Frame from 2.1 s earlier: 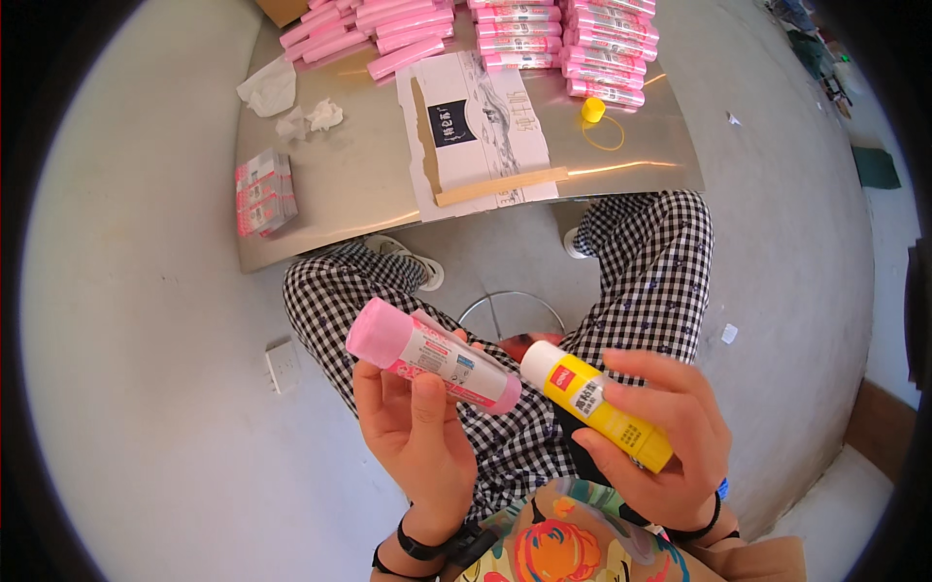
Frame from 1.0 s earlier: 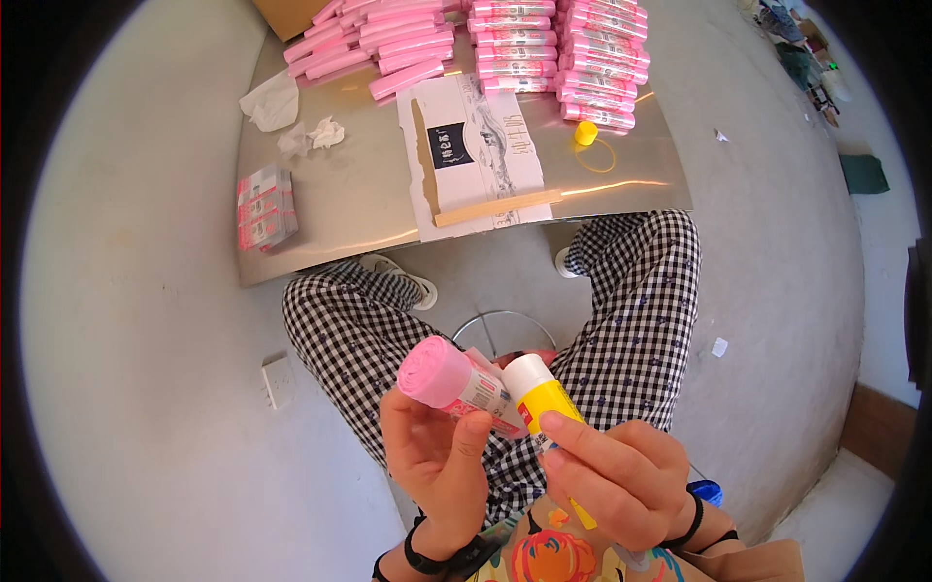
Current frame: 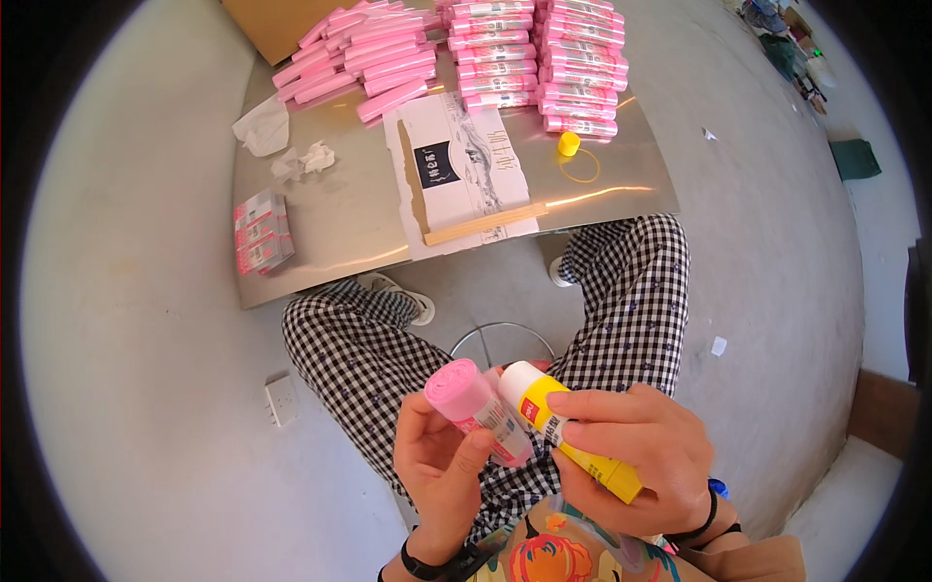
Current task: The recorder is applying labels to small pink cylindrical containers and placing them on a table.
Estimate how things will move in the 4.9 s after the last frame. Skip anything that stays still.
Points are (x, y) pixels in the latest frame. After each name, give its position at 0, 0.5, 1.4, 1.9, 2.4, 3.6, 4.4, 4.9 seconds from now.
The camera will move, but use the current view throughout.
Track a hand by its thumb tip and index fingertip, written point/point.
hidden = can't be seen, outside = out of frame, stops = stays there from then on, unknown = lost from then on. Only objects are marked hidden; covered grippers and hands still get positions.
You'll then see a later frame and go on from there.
pink roll with label: (479, 413) (482, 410) (491, 384) (468, 360) (485, 357) (536, 490) (545, 419) (535, 419)
yellow glue stick: (569, 431) (558, 427) (659, 231) (635, 160) (635, 152) stops
left hand: (486, 434)/(450, 373) (495, 435)/(455, 396) (475, 388)/(471, 346) (453, 371)/(441, 326) (464, 383)/(441, 330) (546, 517)/(526, 470) (509, 442)/(517, 410) (507, 444)/(505, 412)
right hand: (568, 453)/(578, 425) (565, 447)/(567, 422) (678, 246)/(644, 231) (625, 164)/(638, 155) (580, 357)/(587, 256) (568, 504)/(561, 456) (567, 465)/(580, 378) (576, 429)/(569, 344)

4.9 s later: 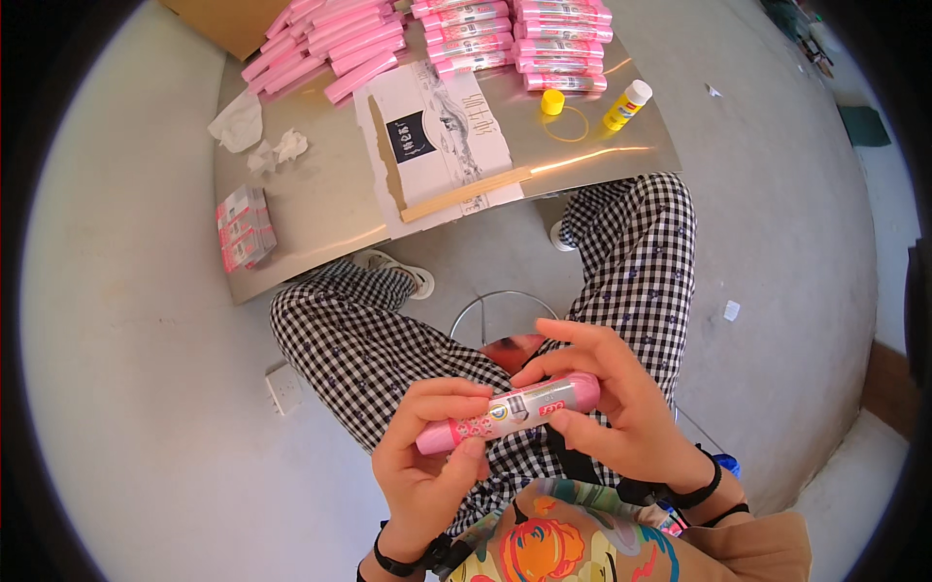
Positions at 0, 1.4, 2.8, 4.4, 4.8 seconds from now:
pink roll with label: (508, 413) (512, 395) (512, 406) (514, 397) (506, 373)
left hand: (480, 440)/(475, 406) (456, 409)/(469, 371) (470, 421)/(479, 375) (481, 426)/(479, 370) (430, 390)/(458, 337)
right hand: (555, 424)/(547, 328) (553, 422)/(530, 369) (556, 431)/(534, 380) (551, 409)/(538, 361) (566, 396)/(533, 334)

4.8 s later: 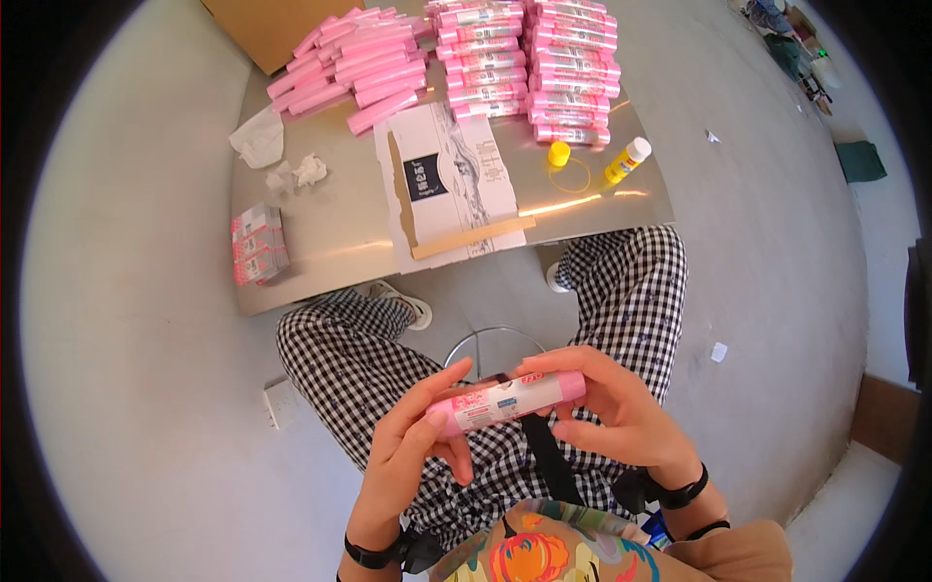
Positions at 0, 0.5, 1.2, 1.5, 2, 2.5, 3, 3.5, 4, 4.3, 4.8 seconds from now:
pink roll with label: (507, 403) (549, 276) (544, 193) (543, 191) outside (470, 1) stops
left hand: (438, 415)/(464, 370) (505, 347)/(516, 327) (512, 224)/(494, 213) (502, 219)/(484, 203) (445, 24)/(436, 6) (439, 12)/(429, 9) (419, 10)/(417, 1) (339, 236)/(335, 220) (299, 249)/(302, 235) (289, 234)/(283, 229) (282, 248)/(269, 243)
right hand: (558, 425)/(532, 370) (549, 298)/(526, 256) (535, 196)/(541, 187) (527, 215)/(524, 210) (527, 210)/(528, 226) (509, 233)/(513, 240) (510, 240)/(501, 242) unknown

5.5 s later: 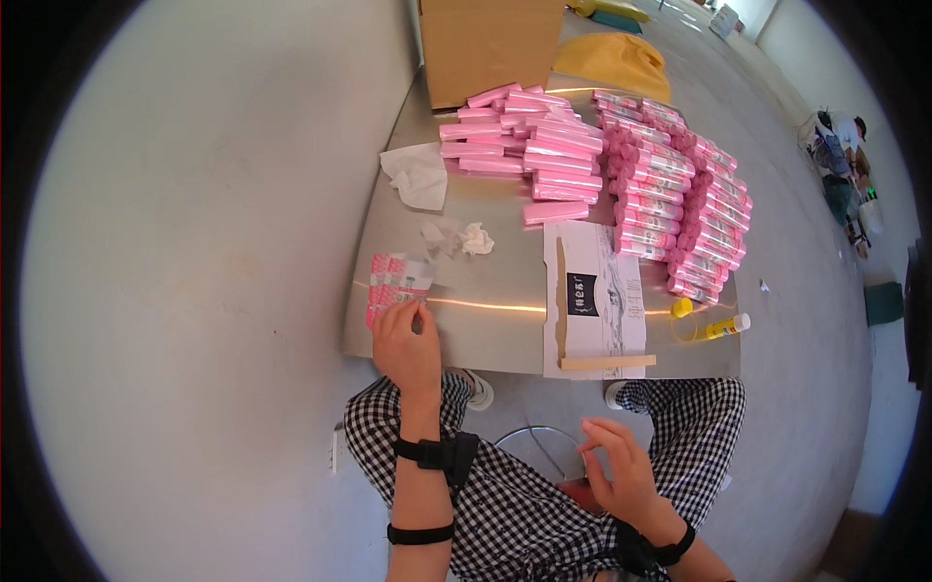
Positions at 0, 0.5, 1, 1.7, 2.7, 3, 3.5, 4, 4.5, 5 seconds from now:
yellow glue stick: (724, 327) (724, 327) (724, 327) (724, 327) (724, 327) (729, 326) (623, 305) (600, 306) (597, 308) (607, 304)
pink and gray paper label: (398, 290) (666, 407) (668, 441) (611, 355) (596, 345) stops
left hand: (421, 309)/(415, 305) (637, 447)/(656, 426) (642, 451)/(651, 444) (598, 381)/(591, 350) (585, 376)/(600, 351) (583, 375)/(599, 352) (594, 385)/(599, 353) (598, 374)/(596, 352) stops
right hand: (593, 454)/(589, 427) (671, 432)/(671, 417) (671, 443)/(692, 428) (623, 378)/(628, 361) (711, 349)/(735, 341) (710, 327)/(725, 315) (617, 315)/(627, 299) (597, 317)/(607, 302) (593, 316)/(602, 302) (601, 313)/(616, 305)

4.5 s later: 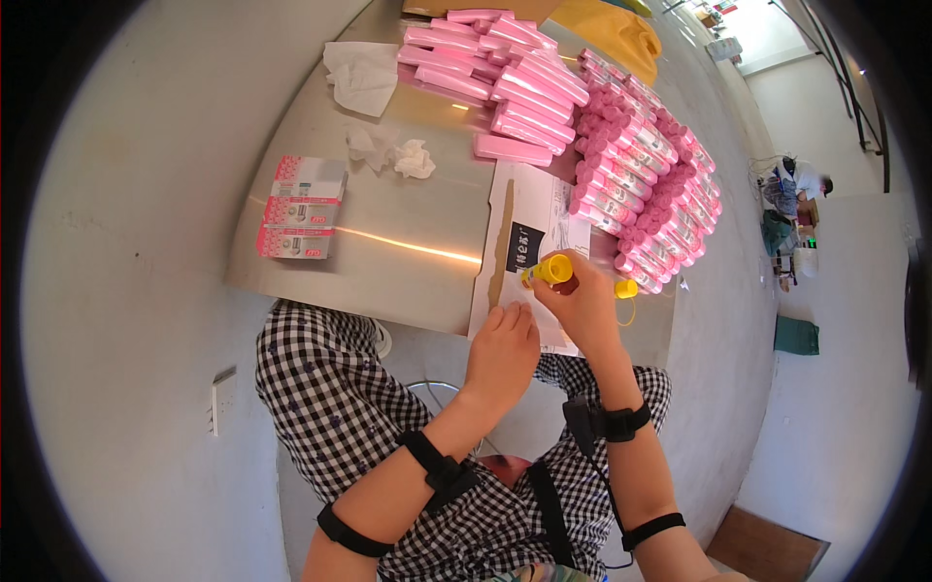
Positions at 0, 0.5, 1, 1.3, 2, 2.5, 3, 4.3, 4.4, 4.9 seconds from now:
yellow glue stick: (548, 271) (560, 268) (597, 275) (554, 262) (562, 274) (564, 276) (587, 282) (548, 267) (565, 270) (663, 344)
right hand: (536, 278)/(550, 263) (546, 275)/(563, 270) (582, 275)/(596, 272) (542, 268)/(558, 266) (557, 278)/(570, 273) (551, 279)/(567, 279) (575, 285)/(590, 281) (542, 271)/(558, 268) (555, 273)/(573, 273) (664, 359)/(668, 336)

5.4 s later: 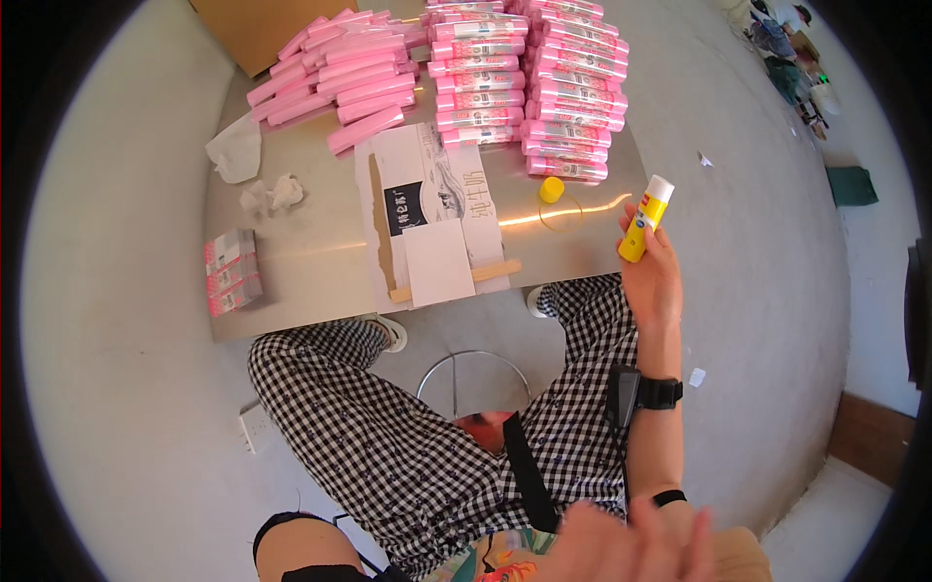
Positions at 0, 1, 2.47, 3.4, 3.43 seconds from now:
yellow glue stick: (645, 218) (623, 212) (625, 203) stops
plain pink roll: (366, 129) (374, 130) (500, 525) (491, 540) (491, 533)
left hand: (664, 548)/(702, 499) (353, 150)/(347, 135) (489, 529)/(487, 493) (497, 510)/(521, 482) (498, 510)/(524, 485)
right hand: (650, 229)/(642, 212) (624, 241)/(650, 210) (514, 546)/(521, 533) (532, 530)/(516, 496) (529, 523)/(519, 492)

